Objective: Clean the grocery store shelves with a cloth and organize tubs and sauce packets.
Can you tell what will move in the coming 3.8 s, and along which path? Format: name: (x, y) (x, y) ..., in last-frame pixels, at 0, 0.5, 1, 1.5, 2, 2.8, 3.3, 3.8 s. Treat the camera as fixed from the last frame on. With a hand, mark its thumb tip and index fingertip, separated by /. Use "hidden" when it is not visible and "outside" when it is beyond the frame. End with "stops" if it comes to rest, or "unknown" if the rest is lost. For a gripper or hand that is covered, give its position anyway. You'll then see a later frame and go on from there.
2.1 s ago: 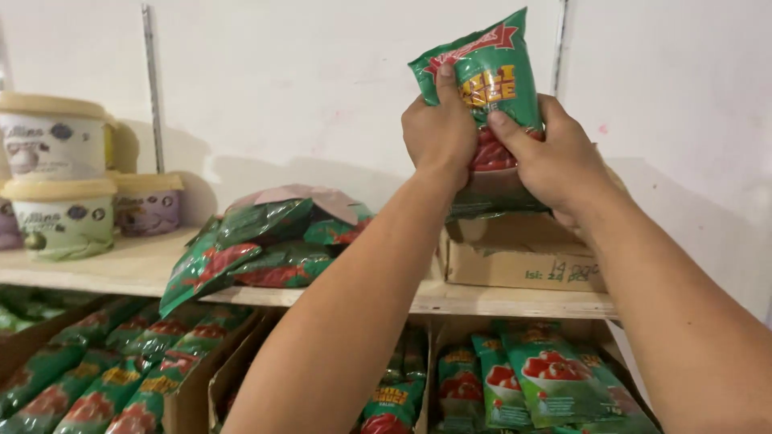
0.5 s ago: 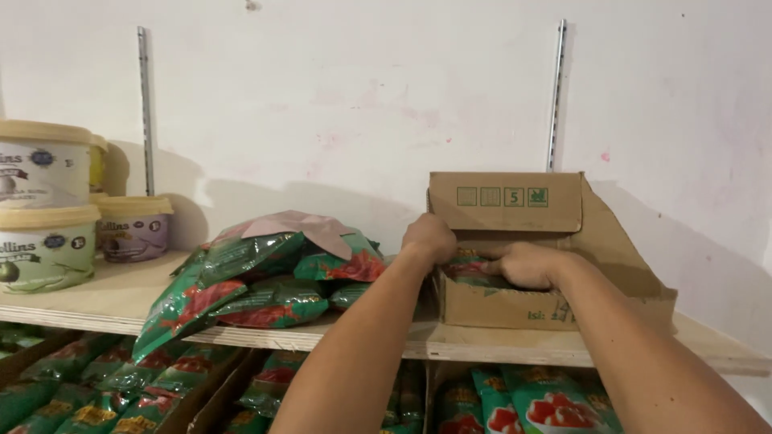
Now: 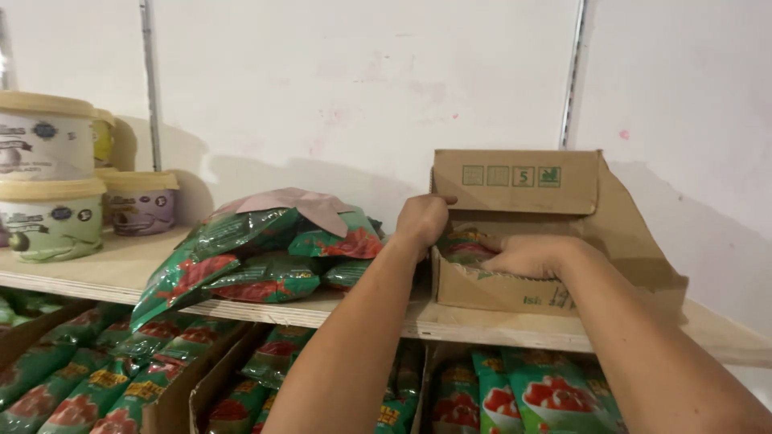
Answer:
green chili sauce packet: (468, 251) (467, 243) (454, 242) (455, 238) (459, 230) stops
green chili sauce packet: (338, 239) (338, 239) (338, 239) (338, 239) (361, 240) (405, 107) (426, 142) (411, 141)
left hand: (437, 206)/(455, 201) (438, 216)/(451, 208) (424, 216)/(442, 212) (426, 214)/(440, 210) (378, 229)/(350, 223) (399, 141)/(396, 97) (392, 83)/(396, 114) (364, 101)/(378, 145)
right hand: (473, 271)/(487, 264) (473, 276)/(486, 263) (459, 277)/(472, 255) (455, 277)/(471, 260) (439, 204)/(461, 192) (416, 95)/(391, 115) (423, 116)/(422, 150) (414, 129)/(410, 141)

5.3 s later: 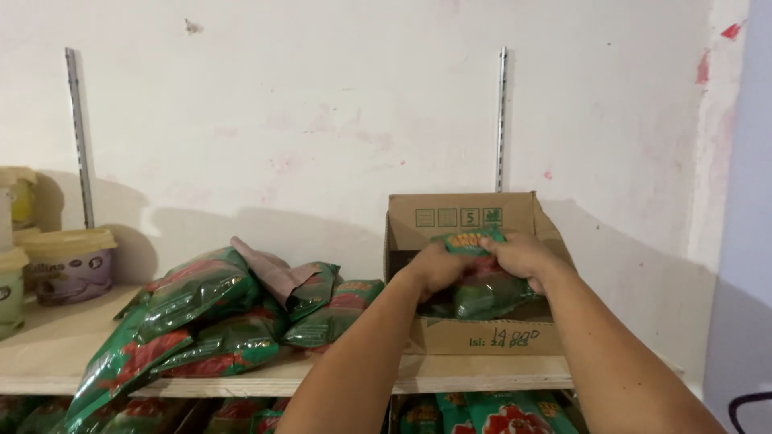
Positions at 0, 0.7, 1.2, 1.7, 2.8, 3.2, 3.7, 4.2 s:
green chili sauce packet: (480, 272) (496, 294) stops
green chili sauce packet: (312, 291) (312, 291) (312, 291) (312, 291) (317, 265) (318, 257) (380, 193) (422, 213)
left hand: (476, 261)/(466, 256) (491, 291)/(470, 290) (486, 280)/(465, 291) (488, 284)/(457, 290) (333, 279)/(323, 274) (315, 244)/(313, 253) (412, 195)/(417, 181) (396, 136)/(415, 151)
right hand: (483, 238)/(488, 251) (482, 275)/(479, 263) (474, 277)/(473, 263) (483, 279)/(475, 267) (346, 253)/(352, 247) (355, 247)/(363, 234) (424, 152)/(381, 167) (445, 195)/(432, 156)

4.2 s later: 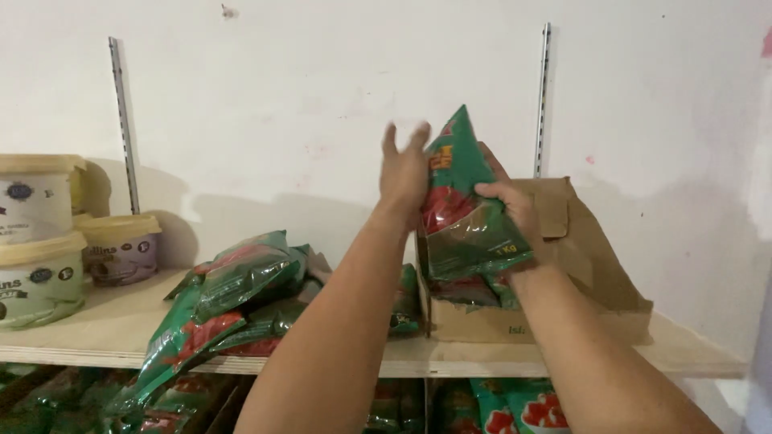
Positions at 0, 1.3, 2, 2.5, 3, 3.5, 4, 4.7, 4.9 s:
green chili sauce packet: (464, 199) (597, 273) (595, 264) (574, 267) (596, 274) stops
green chili sauce packet: (407, 304) (407, 304) (407, 304) (407, 304) (407, 304) (400, 286) (457, 194) (491, 251) (501, 262)
left hand: (436, 124)/(452, 139) (564, 251)/(551, 239) (539, 257)/(536, 252) (537, 247)/(529, 245) (391, 253)/(387, 252) (393, 246)/(381, 246) (444, 134)/(435, 139) (462, 212)/(449, 213) (468, 221)/(457, 218)
right hand: (483, 183)/(470, 144) (608, 259)/(609, 261) (559, 272)/(557, 264) (549, 274)/(558, 251) (450, 242)/(457, 229) (421, 242)/(422, 230) (466, 167)/(462, 178) (488, 219)/(496, 227) (492, 232)/(504, 221)

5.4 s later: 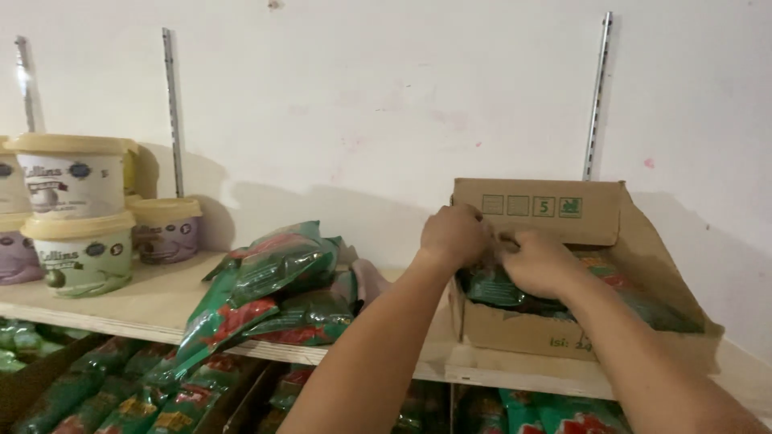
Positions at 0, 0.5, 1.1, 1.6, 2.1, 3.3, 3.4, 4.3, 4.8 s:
green chili sauce packet: (282, 260) (318, 260) (392, 179) (561, 175) (553, 248) (584, 285) stops
green chili sauce packet: (332, 256) (332, 256) (332, 256) (332, 256) (332, 256) (332, 256) (286, 273) (474, 202) (636, 223)
left hand: (487, 225)/(473, 231) (312, 252)/(292, 241) (385, 153)/(378, 155) (533, 128)/(548, 142) (522, 190)/(525, 210) (373, 232)/(358, 223) (341, 256)/(316, 244) (482, 159)/(428, 139) (591, 179)/(573, 199)
right hand: (493, 250)/(498, 238) (383, 249)/(390, 233) (436, 190)/(433, 204) (583, 146)/(554, 159) (573, 222)/(556, 234) (454, 232)/(463, 219) (423, 236)/(431, 222) (499, 162)/(462, 169) (654, 188)/(629, 203)

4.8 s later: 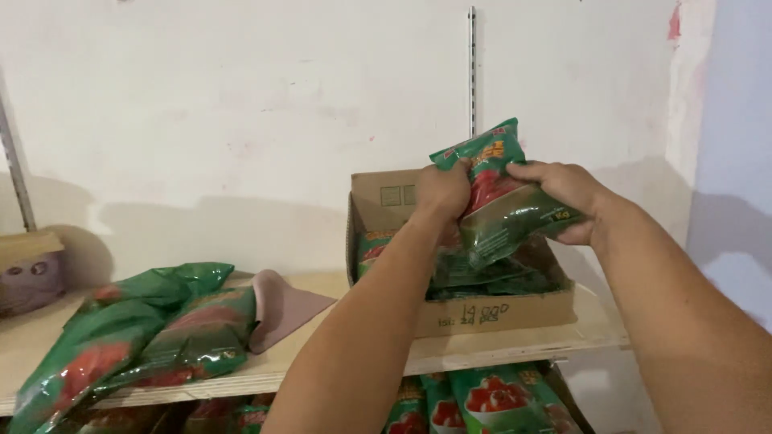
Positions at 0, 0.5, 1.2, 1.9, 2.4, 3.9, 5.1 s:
green chili sauce packet: (501, 195) (521, 227) (515, 237) (538, 258) stops
green chili sauce packet: (193, 340) (193, 340) (193, 340) (232, 318) (257, 305) (460, 220) (425, 239)
left hand: (466, 158)/(457, 177) (498, 204)/(482, 205) (501, 203)/(492, 209) (311, 235)/(299, 230) (262, 274)/(266, 264) (440, 164)/(431, 173) (291, 252)/(270, 239)
right hand: (512, 162)/(496, 177) (509, 209)/(509, 198) (514, 216)/(507, 214) (372, 214)/(379, 198) (317, 255)/(322, 231) (482, 206)/(473, 201) (332, 257)/(343, 222)

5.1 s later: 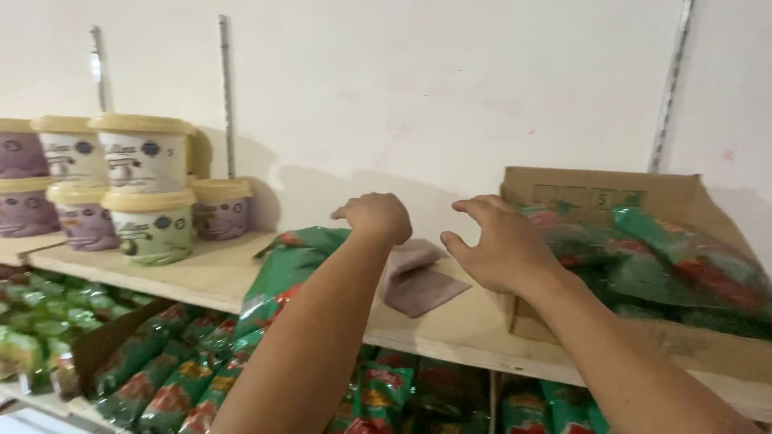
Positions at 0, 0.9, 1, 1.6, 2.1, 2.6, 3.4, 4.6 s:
green chili sauce packet: (275, 289) (367, 188) (399, 168) (616, 188) (628, 240) (614, 231) stops
green chili sauce packet: (304, 241) (304, 241) (304, 241) (304, 241) (304, 241) (304, 241) (318, 226) (653, 180)
left hand: (402, 229)/(385, 214) (386, 144)/(370, 144) (390, 116)/(402, 123) (603, 139)/(589, 166) (601, 207)/(584, 204) (458, 210)/(438, 215) (318, 220)/(321, 221) (652, 143)/(617, 167)
right hand: (446, 238)/(460, 207) (404, 191)/(393, 208) (442, 166)/(392, 190) (634, 149)/(621, 174) (638, 222)/(648, 228) (490, 207)/(503, 193) (382, 258)/(398, 233) (692, 151)/(700, 147)

